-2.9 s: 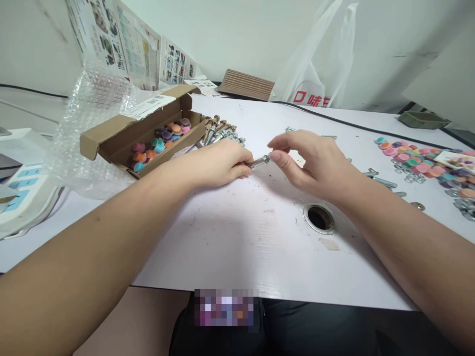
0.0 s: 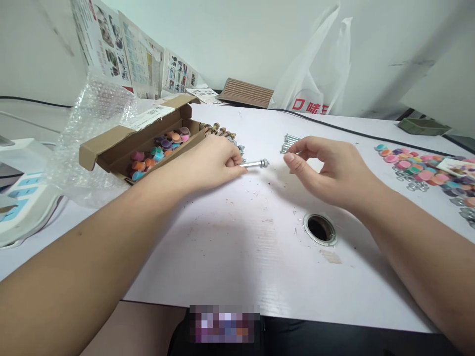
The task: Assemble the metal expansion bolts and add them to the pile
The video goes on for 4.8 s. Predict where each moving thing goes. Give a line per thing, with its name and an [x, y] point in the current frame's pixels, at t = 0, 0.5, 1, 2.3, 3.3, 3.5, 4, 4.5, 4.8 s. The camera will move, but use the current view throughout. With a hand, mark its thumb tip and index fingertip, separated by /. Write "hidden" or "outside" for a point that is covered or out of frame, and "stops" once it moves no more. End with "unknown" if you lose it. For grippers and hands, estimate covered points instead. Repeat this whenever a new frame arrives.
silver expansion bolt with sleeve and nut: [254, 164] [217, 130] [218, 141] hidden hidden hidden hidden hidden hidden
silver threaded bolt: hidden hidden hidden [295, 148] [265, 177] [265, 177] [265, 178] [268, 178] [270, 178]
metal expansion sleeve: [346, 170] [346, 170] [346, 170] hidden [345, 172] [344, 170] [351, 164] [298, 148] [285, 155]
left hand: [245, 172]/[231, 177] [218, 143]/[209, 153] [219, 139]/[211, 141] [264, 190]/[261, 191] [265, 186]/[249, 192] [266, 187]/[249, 193] [264, 190]/[248, 195] [268, 190]/[253, 197] [269, 190]/[252, 195]
right hand: [285, 157]/[288, 161] [371, 138]/[371, 148] unknown

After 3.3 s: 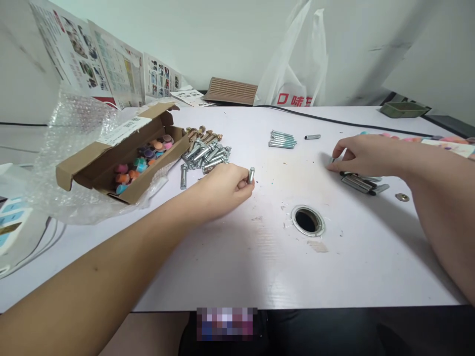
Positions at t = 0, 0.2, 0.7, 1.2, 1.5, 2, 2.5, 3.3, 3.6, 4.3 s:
silver threaded bolt: [251, 176] [251, 176] [251, 177] [253, 177] [255, 177] [255, 178] [257, 179] [255, 183] [254, 185] [249, 181]
metal expansion sleeve: [332, 161] [331, 160] [336, 154] [277, 146] [264, 154] [261, 159] [258, 175] [255, 183] [254, 185] [248, 181]
left hand: [252, 185]/[236, 193] [253, 186]/[237, 194] [251, 189]/[236, 196] [255, 188]/[241, 197] [256, 189]/[240, 195] [256, 190]/[241, 196] [258, 190]/[245, 198] [255, 192]/[241, 198] [254, 193]/[241, 198] [257, 194]/[256, 190]
right hand: [328, 165]/[335, 159] [327, 166]/[333, 160] [321, 160]/[337, 156] [265, 163]/[267, 146] [254, 169]/[256, 155] [252, 174]/[254, 160] [264, 169]/[267, 167] [247, 181]/[253, 183] [246, 182]/[254, 184] [246, 188]/[252, 177]

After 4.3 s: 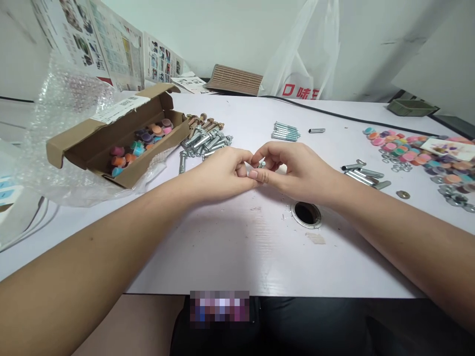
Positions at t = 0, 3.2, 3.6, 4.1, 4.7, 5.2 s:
silver threaded bolt: [250, 171] [255, 164] stops
flat metal washer: hidden [323, 138] [265, 150] [259, 152] [260, 158] [260, 160]
left hand: [257, 184]/[256, 181] [269, 169]/[262, 177] stops
right hand: [247, 177]/[253, 168] [327, 135]/[334, 146] [263, 154]/[270, 155] [265, 155]/[265, 157] [253, 165]/[263, 163] [262, 160]/[257, 166]

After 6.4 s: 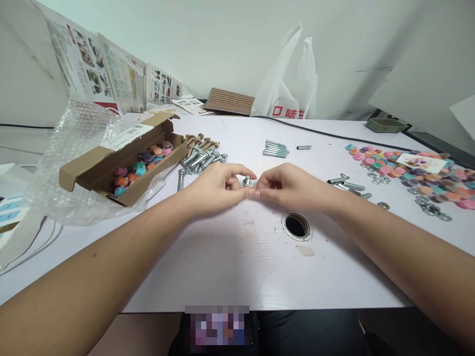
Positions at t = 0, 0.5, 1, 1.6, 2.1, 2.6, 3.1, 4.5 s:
small spring washer: [250, 185] [245, 173] [247, 181] [245, 181] [246, 181] hidden hidden hidden
silver hex nut: hidden hidden hidden [434, 198] [258, 171] [245, 179] [248, 177] [251, 179]
left hand: [257, 191]/[254, 183] [255, 193]/[244, 200] [251, 194]/[228, 197] [252, 194]/[230, 199] [253, 194]/[229, 199] [253, 194]/[235, 202] [254, 195]/[231, 201] [254, 196]/[238, 203]
right hand: [250, 202]/[265, 200] [240, 175]/[256, 185] [379, 177]/[400, 180] [433, 197]/[444, 207] [261, 175]/[252, 178] [254, 180]/[238, 178] [243, 188]/[247, 171] [261, 168]/[249, 165]

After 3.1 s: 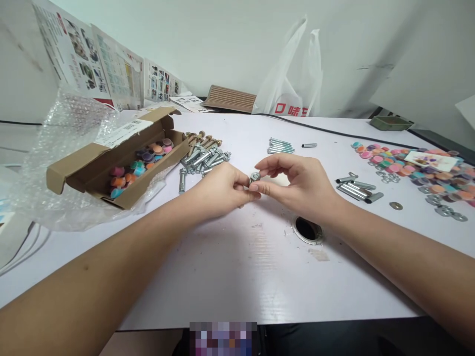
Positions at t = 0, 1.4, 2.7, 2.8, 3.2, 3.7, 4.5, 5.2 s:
silver threaded bolt: [252, 181] [255, 186] [252, 184] [252, 184] [221, 146] hidden hidden hidden
metal expansion sleeve: hidden [255, 187] [250, 186] [250, 186] [219, 148] hidden hidden hidden
flat metal washer: [254, 179] [257, 181] [254, 182] [254, 182] [223, 142] hidden hidden hidden
silver hex nut: [255, 176] [259, 179] [255, 180] [254, 181] [224, 139] hidden hidden hidden
silver threaded bolt: hidden hidden hidden hidden hidden hidden [281, 153] [258, 167]
left hand: [262, 196]/[238, 202] [262, 196]/[245, 204] [264, 196]/[238, 201] [264, 195]/[237, 201] [232, 155]/[211, 168] [204, 150]/[189, 153] [237, 171]/[235, 176] [258, 176]/[253, 176]
right hand: [251, 188]/[255, 170] [274, 166]/[258, 163] [301, 154]/[278, 178] [297, 154]/[276, 175] [316, 141]/[306, 143] unknown

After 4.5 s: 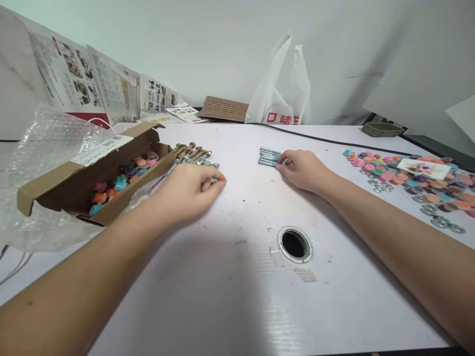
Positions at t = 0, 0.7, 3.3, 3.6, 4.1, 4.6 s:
silver threaded bolt: [272, 162] [243, 180] [231, 197] [234, 200] [235, 194] [237, 195]
metal expansion sleeve: [299, 154] [299, 154] [299, 154] [300, 156] [235, 185] [245, 173]
left hand: [221, 185]/[221, 188] [243, 189]/[240, 188] [247, 207]/[241, 206] [249, 212]/[243, 210] [249, 206]/[245, 206] [250, 205]/[245, 205]
right hand: [279, 166]/[278, 165] [258, 164]/[262, 170] [293, 155]/[297, 145] [286, 158]/[298, 160] [233, 182]/[237, 200] [246, 164]/[243, 170]

